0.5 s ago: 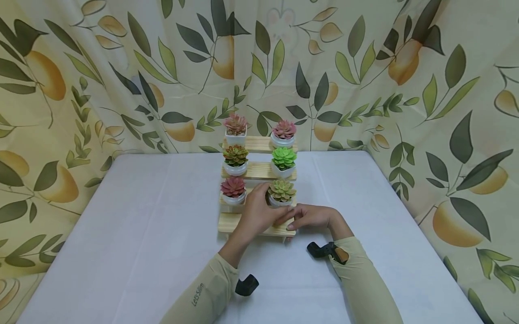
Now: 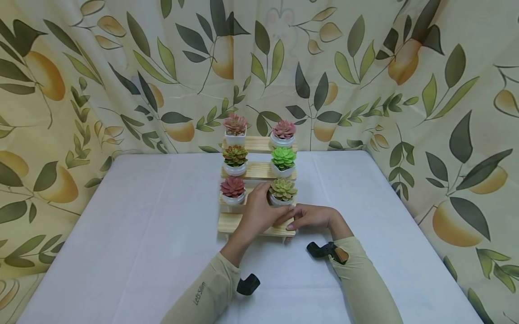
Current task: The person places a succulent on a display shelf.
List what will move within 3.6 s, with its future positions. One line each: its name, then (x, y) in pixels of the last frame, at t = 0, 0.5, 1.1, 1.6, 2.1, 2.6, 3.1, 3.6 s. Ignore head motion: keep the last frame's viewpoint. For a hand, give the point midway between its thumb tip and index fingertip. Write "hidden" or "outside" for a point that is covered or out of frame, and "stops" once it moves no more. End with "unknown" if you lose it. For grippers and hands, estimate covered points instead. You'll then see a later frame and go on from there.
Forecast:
left hand: (295, 194) (296, 194) (295, 194) (293, 194) (290, 200) (279, 216) (266, 234) (237, 232)

